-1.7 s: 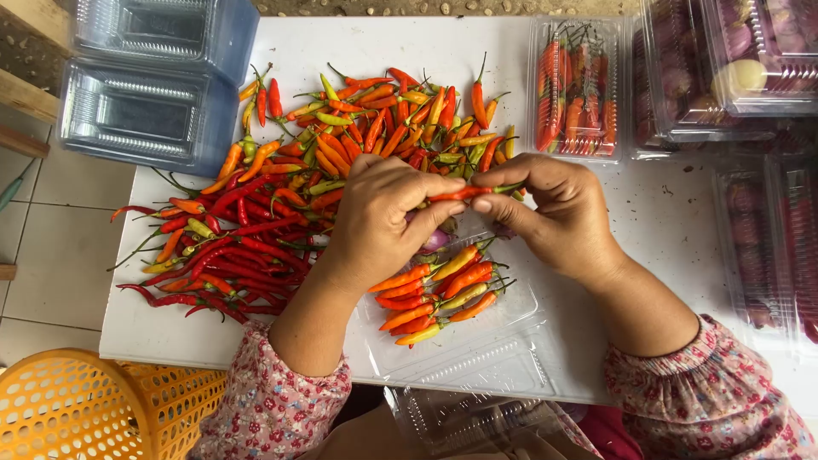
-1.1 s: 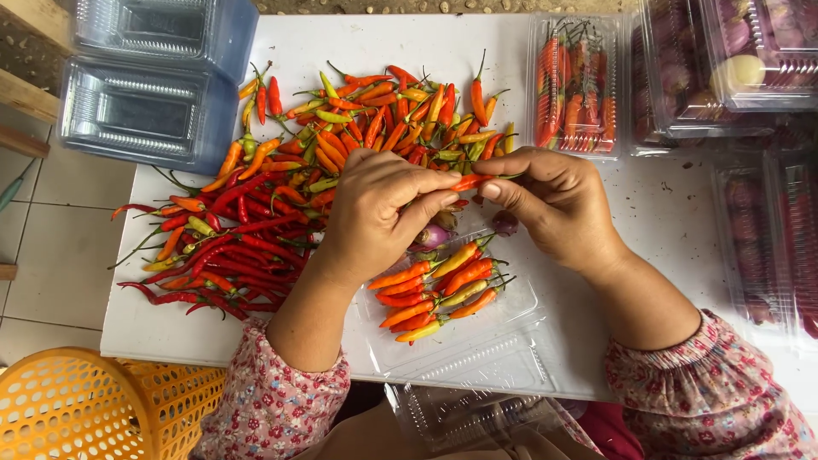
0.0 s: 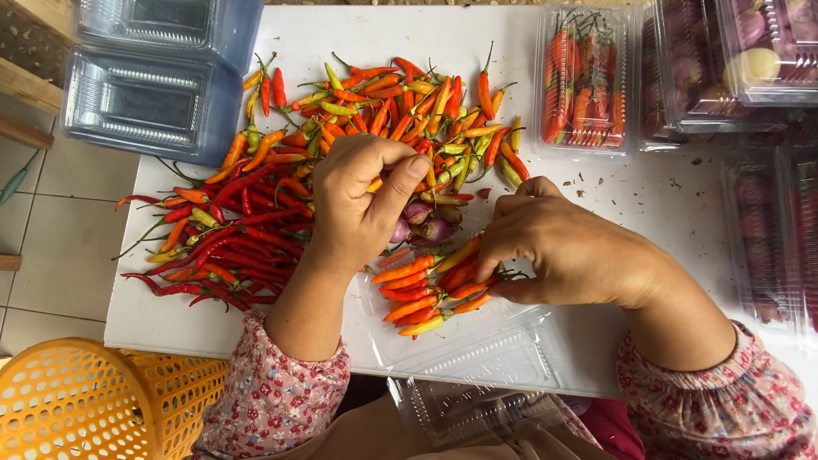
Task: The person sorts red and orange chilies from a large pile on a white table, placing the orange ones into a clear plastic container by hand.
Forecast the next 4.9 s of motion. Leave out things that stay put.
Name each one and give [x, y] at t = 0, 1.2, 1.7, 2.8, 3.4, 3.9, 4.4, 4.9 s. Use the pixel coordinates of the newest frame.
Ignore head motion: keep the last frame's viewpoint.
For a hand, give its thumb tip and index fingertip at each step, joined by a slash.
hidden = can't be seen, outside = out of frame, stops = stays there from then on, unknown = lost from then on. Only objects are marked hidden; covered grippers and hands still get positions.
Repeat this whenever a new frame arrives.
orange chili with long stem: hidden hidden [352, 135] [483, 179] [478, 168] [465, 185] [455, 175] [468, 174]
left hand: [420, 160]/[411, 171] [381, 144]/[359, 174] [384, 165]/[381, 156] [462, 183]/[473, 177] [424, 155]/[409, 170] [470, 204]/[465, 171] [452, 182]/[447, 167] [450, 181]/[444, 170]
right hand: [489, 300]/[482, 291] [480, 187]/[476, 177] [477, 190]/[474, 179] [478, 196]/[488, 152] [499, 178]/[512, 160] [485, 192]/[494, 178] [520, 156]/[527, 150] [500, 179]/[507, 162]

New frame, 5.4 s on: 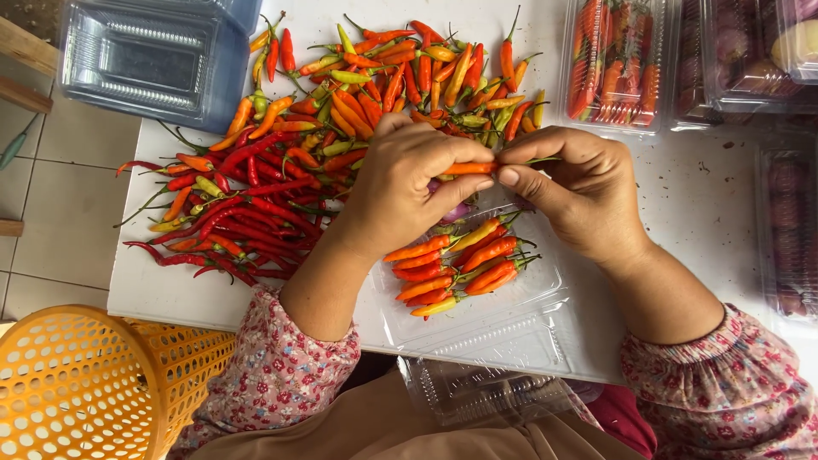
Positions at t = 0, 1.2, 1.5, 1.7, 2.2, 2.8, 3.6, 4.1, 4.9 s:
orange chili with long stem: [470, 169] [482, 242] [472, 247] [476, 240] stops
small red-orange chili: hidden hidden hidden hidden [390, 90] [390, 90] [386, 101] [487, 161] [486, 143]
left hand: [493, 179]/[487, 158] [470, 153]/[469, 145] [457, 136]/[450, 141] [419, 103]/[418, 98] [345, 72]/[343, 66] [394, 137]/[366, 87] [383, 129]/[387, 61] [481, 165]/[491, 143] [468, 150]/[464, 139]
right hand: [503, 176]/[506, 160] [498, 257]/[482, 242] [494, 253]/[481, 242] [489, 211]/[489, 199] [522, 142]/[529, 137] [513, 152]/[516, 144] [512, 153]/[515, 150] [496, 189]/[506, 125] [519, 154]/[532, 140]

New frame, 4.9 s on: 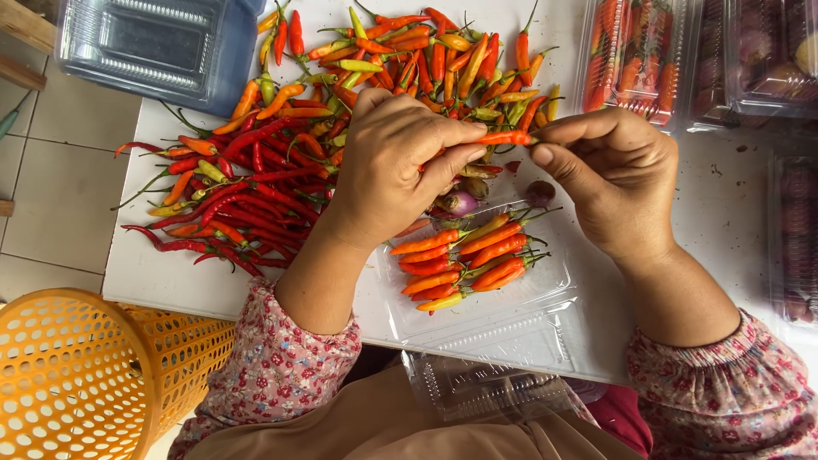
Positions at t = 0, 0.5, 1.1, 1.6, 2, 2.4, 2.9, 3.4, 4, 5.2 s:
small red-orange chili: [504, 138] [517, 149] [508, 182] [493, 266] [492, 267] [501, 257] stops
curved light orange chili: [361, 98] [361, 98] [361, 98] [361, 98] [361, 98] [361, 98] [386, 142] [441, 118] [512, 174] [500, 151]
left hand: [485, 144]/[482, 133] [497, 158]/[488, 156] [500, 167]/[482, 171] [483, 147]/[467, 151] [455, 114]/[453, 111] [358, 55]/[371, 52] [389, 112]/[370, 100] [419, 91]/[408, 89] [520, 184]/[500, 157] [499, 161]/[507, 134]
right hand: [535, 151]/[550, 138] [532, 158]/[532, 136] [518, 191]/[516, 167] [505, 274]/[503, 267] [504, 277]/[494, 266] [503, 193]/[502, 184] [505, 183]/[504, 170] [515, 174]/[512, 154] [508, 188]/[497, 148] [540, 164]/[538, 144]

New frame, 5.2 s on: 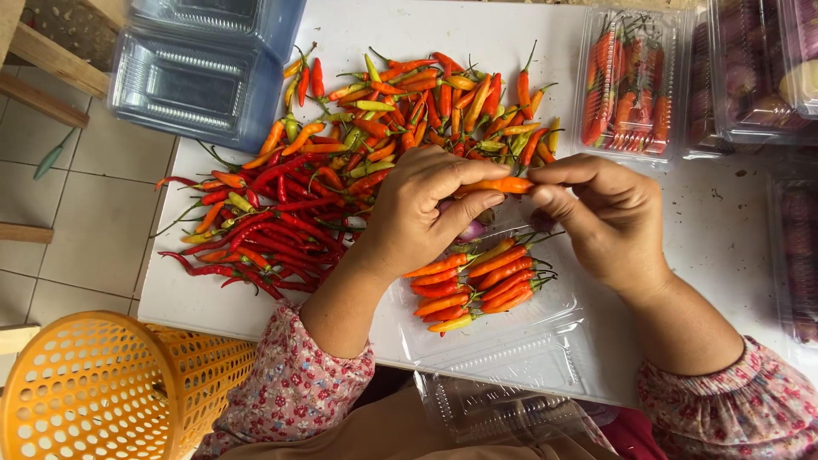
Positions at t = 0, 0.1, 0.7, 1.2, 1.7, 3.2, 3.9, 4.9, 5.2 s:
curved light orange chili: [500, 185] [500, 179] [516, 197] [518, 200] [509, 198] [497, 226] [497, 207] [483, 221] [471, 236]
left hand: [499, 195]/[505, 171] [495, 190]/[496, 167] [502, 207]/[503, 202] [508, 214]/[508, 206] [510, 209]/[504, 201] [482, 230]/[488, 224] [487, 215]/[489, 202] [483, 231]/[486, 211] [469, 243]/[471, 225]
right hand: [539, 196]/[536, 177] [563, 169]/[567, 159] [544, 192]/[534, 178] [537, 203]/[536, 186] [542, 198]/[539, 169] [505, 238]/[494, 215] [506, 222]/[503, 202] [500, 232]/[500, 220] [491, 246]/[492, 234]

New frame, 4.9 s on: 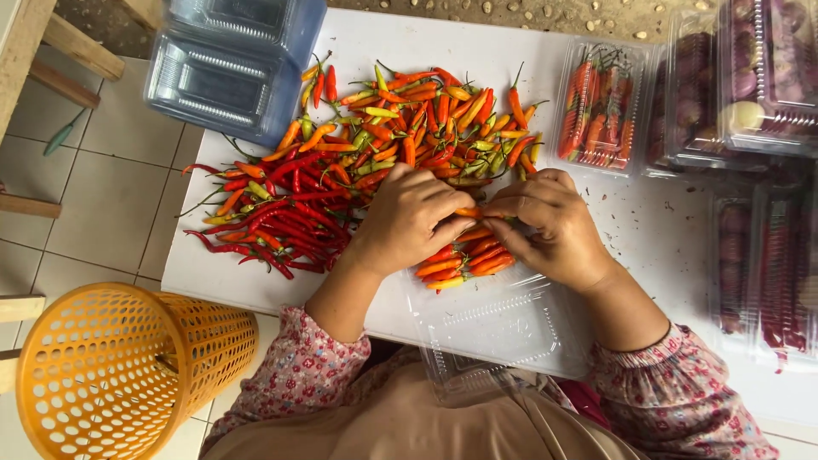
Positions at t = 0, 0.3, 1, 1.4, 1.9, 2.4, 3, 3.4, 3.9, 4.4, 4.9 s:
curved light orange chili: [470, 212] [460, 225] [461, 228] [462, 225] [468, 237] [444, 257] [434, 245] [435, 241] stops
plump red-orange chili: [409, 149] [409, 149] [409, 149] [409, 149] [409, 149] [409, 149] [409, 149] [409, 149] [409, 149] [411, 151] [504, 218]
left hand: [471, 221]/[473, 204] [458, 231]/[461, 216] [458, 234]/[460, 203] [453, 226]/[454, 218] [453, 242]/[445, 240] [437, 273]/[431, 258] [429, 259]/[423, 248] [421, 249]/[420, 245] [423, 225]/[429, 221] [420, 165]/[399, 164] [485, 229]/[486, 217]
right hand: [484, 222]/[484, 213] [476, 233]/[477, 223] [474, 239]/[478, 227] [484, 226]/[484, 216] [489, 235]/[491, 230] [465, 250]/[467, 245] [458, 243]/[459, 231] [454, 239]/[456, 232] [471, 216]/[472, 212] [477, 215]/[477, 207] [478, 232]/[483, 204]

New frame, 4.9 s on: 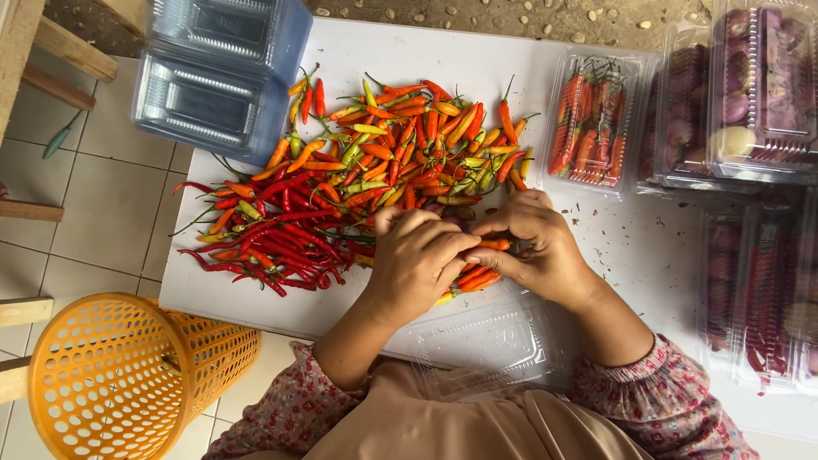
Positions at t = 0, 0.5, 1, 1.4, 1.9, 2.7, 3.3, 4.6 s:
plump red-orange chili: [491, 244] [469, 240] [467, 244] [462, 245] [471, 243] [456, 231] [419, 177] [455, 162]
left hand: [473, 254]/[474, 243] [459, 247]/[458, 242] [459, 247]/[460, 249] [461, 248]/[461, 242] [460, 247]/[460, 252] [453, 241]/[450, 222] [414, 188]/[413, 175] [336, 126]/[335, 117]
right hand: [465, 259]/[470, 230] [482, 239]/[474, 227] [475, 248]/[476, 239] [476, 247]/[478, 234] [475, 247]/[471, 227] [482, 230]/[483, 221] [511, 197]/[511, 192] [493, 212]/[493, 209]

